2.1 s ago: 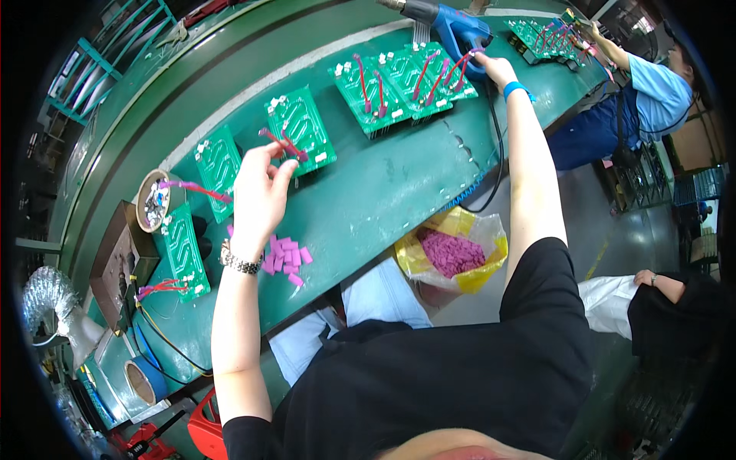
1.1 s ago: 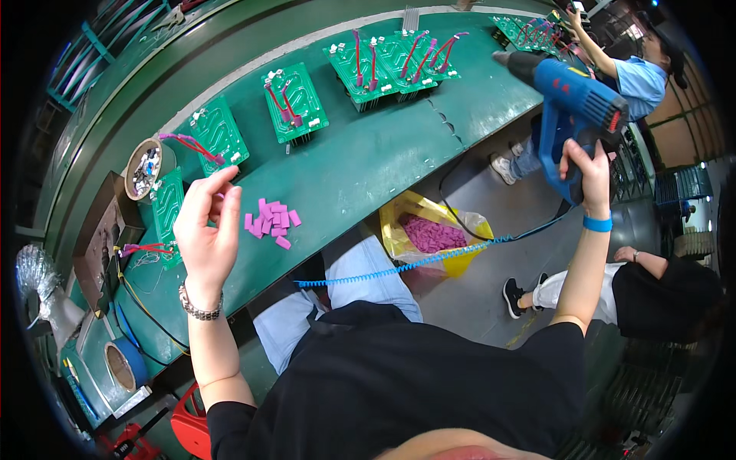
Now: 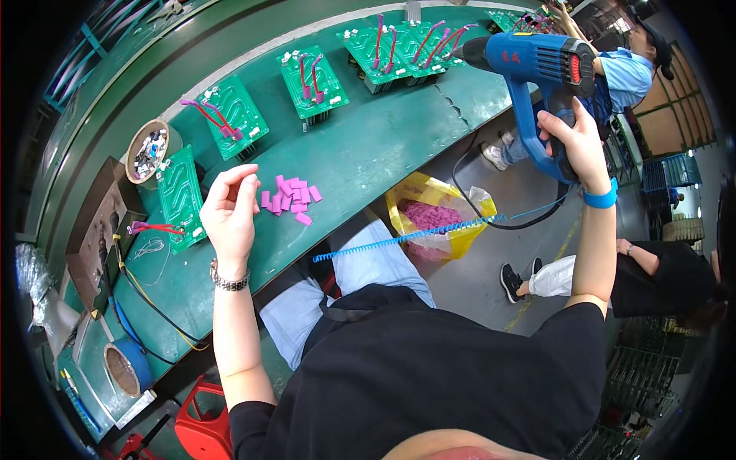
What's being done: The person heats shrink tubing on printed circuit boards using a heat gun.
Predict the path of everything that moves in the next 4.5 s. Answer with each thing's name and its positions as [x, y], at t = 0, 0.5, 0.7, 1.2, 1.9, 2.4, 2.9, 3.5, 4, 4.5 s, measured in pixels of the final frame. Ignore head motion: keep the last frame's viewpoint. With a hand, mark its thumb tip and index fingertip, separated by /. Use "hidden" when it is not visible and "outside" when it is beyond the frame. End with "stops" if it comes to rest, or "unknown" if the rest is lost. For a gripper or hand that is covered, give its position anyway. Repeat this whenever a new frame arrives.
blue heat gun: [538, 63] [537, 66] [542, 68] [559, 122] [550, 145] [552, 127] [545, 87] [545, 73] [534, 64] [532, 61]
right hand: [541, 116]/[546, 100] [540, 119]/[545, 108] [544, 119]/[548, 108] [559, 167]/[554, 155] [543, 182]/[537, 176] [548, 175]/[545, 164] [550, 140]/[548, 131] [552, 131]/[551, 124] [543, 118]/[546, 113] [550, 120]/[548, 114]

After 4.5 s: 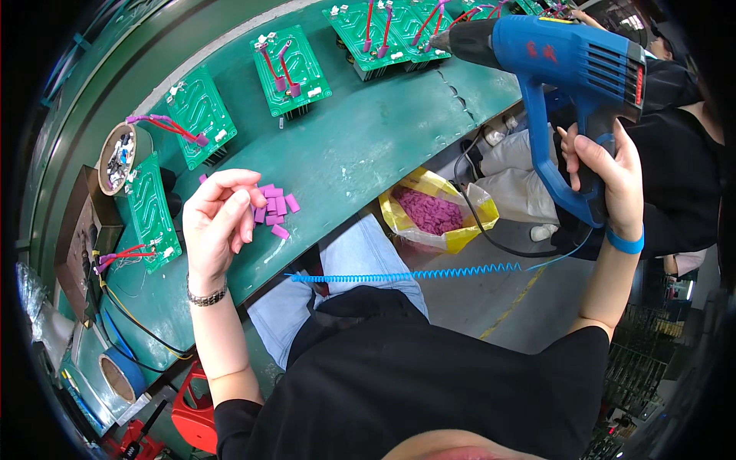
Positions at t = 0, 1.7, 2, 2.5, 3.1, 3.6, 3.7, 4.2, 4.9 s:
blue heat gun: [563, 61] [544, 59] [538, 60] [543, 63] [549, 79] [569, 110] [573, 108] [580, 80] [574, 76]
left hand: [240, 191]/[252, 175] [243, 193]/[257, 177] [243, 192]/[257, 176] [245, 194]/[258, 177] [257, 197]/[269, 180] [245, 203]/[256, 185] [242, 203]/[252, 185] stops
right hand: [578, 138]/[575, 128] [559, 143]/[563, 129] [551, 144]/[556, 129] [555, 147]/[561, 133] [557, 171]/[563, 139] [562, 186]/[566, 165] [564, 179]/[567, 160] [572, 133]/[574, 130] [563, 122]/[565, 124]

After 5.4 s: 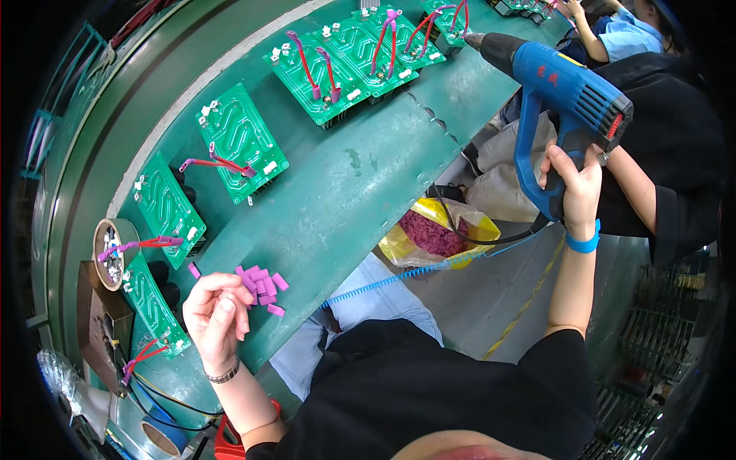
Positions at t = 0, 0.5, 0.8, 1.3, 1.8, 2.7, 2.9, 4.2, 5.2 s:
blue heat gun: [566, 87] [560, 84] [558, 83] [560, 92] [564, 108] [520, 157] [505, 157] [491, 160] [507, 161]
left hand: [226, 301]/[233, 278] [227, 303]/[233, 279] [224, 304]/[232, 280] [227, 302]/[234, 278] [227, 300]/[235, 275] [238, 295]/[244, 272] [236, 295]/[244, 270] [240, 296]/[249, 274] [240, 299]/[248, 276]
right hand: [554, 147]/[556, 145] [545, 146]/[549, 143] [543, 148]/[546, 143] [542, 149]/[547, 148] [544, 165]/[545, 163] [515, 261]/[519, 227] [504, 264]/[507, 229] [485, 272]/[495, 239] [499, 270]/[506, 244]

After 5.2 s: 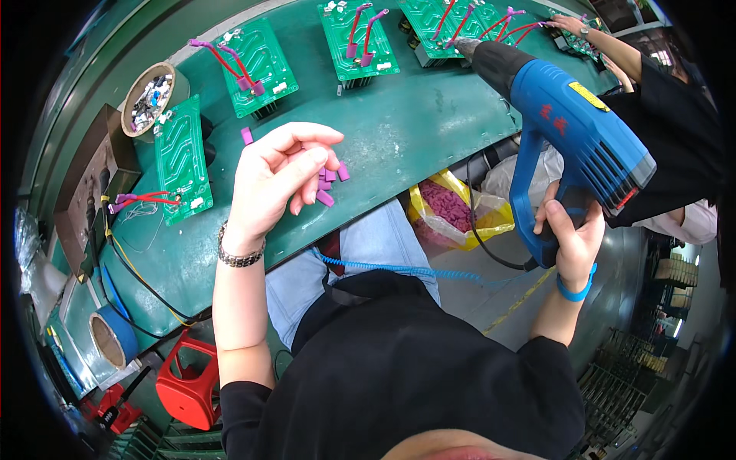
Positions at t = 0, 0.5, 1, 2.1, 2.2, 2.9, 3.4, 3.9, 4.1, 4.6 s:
blue heat gun: [572, 124] [568, 125] [558, 131] [549, 139] [544, 145] [516, 152] [516, 153] [508, 147] [505, 146] [505, 153]
left hand: [321, 152]/[335, 137] [321, 152]/[335, 137] [322, 152]/[336, 137] [314, 139]/[329, 124] [312, 136]/[327, 122] [302, 126]/[320, 114] [302, 125]/[320, 114] [303, 125]/[321, 113] [303, 127]/[321, 114] [289, 119]/[306, 101]
right hand: [551, 203]/[556, 187] [546, 205]/[552, 188] [535, 209]/[545, 182] [527, 218]/[536, 190] [524, 228]/[533, 193] [500, 247]/[508, 205] [499, 248]/[506, 208] [491, 244]/[499, 204] [489, 245]/[497, 205] [483, 255]/[492, 219]

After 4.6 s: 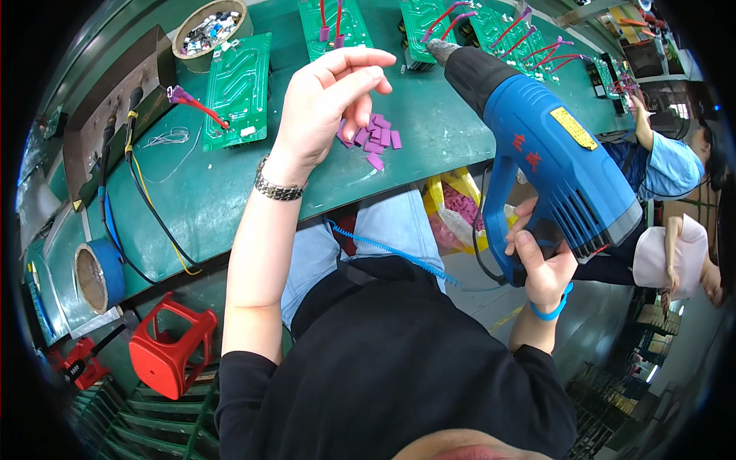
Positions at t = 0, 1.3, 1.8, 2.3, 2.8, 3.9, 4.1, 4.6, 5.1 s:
blue heat gun: [549, 149] [546, 116] [559, 135] [558, 142] [511, 134] [478, 129] [474, 119] [462, 140] [463, 131]
left hand: [376, 72]/[390, 63] [337, 49]/[361, 38] [338, 45]/[360, 39] [296, 51]/[323, 57] [242, 147]/[261, 160] [225, 146]/[250, 159] [224, 141]/[248, 153] [233, 180]/[246, 192] [237, 179]/[249, 193]
right hand: [520, 234]/[528, 205] [528, 229]/[545, 192] [528, 231]/[544, 197] [529, 234]/[543, 202] [497, 236]/[506, 201] [472, 234]/[480, 196] [468, 228]/[478, 191] [463, 241]/[468, 194] [464, 238]/[474, 186]

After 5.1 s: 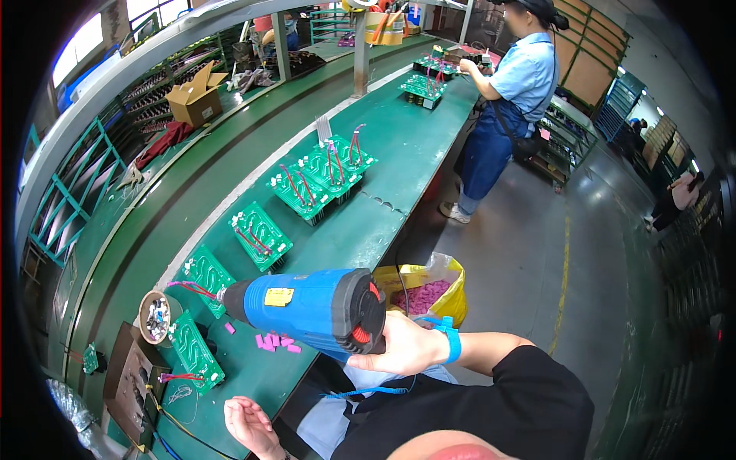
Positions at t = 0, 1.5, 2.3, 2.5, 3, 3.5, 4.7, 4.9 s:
blue heat gun: [301, 308] [306, 306] [338, 288] [321, 280] [316, 288] [309, 293] [374, 247] [392, 231]
left hand: [231, 403]/[244, 407] [238, 404]/[250, 408] [245, 406]/[255, 409] [246, 399]/[260, 402] [247, 400]/[260, 404] [246, 402]/[258, 405] [224, 412]/[238, 415] [228, 408]/[241, 411]
right hand: [357, 365]/[340, 329] [356, 363]/[340, 330] [367, 361]/[353, 338] [369, 349]/[355, 319] [365, 356]/[352, 325] [360, 361]/[350, 327] [406, 315]/[399, 287] [418, 298]/[413, 273]

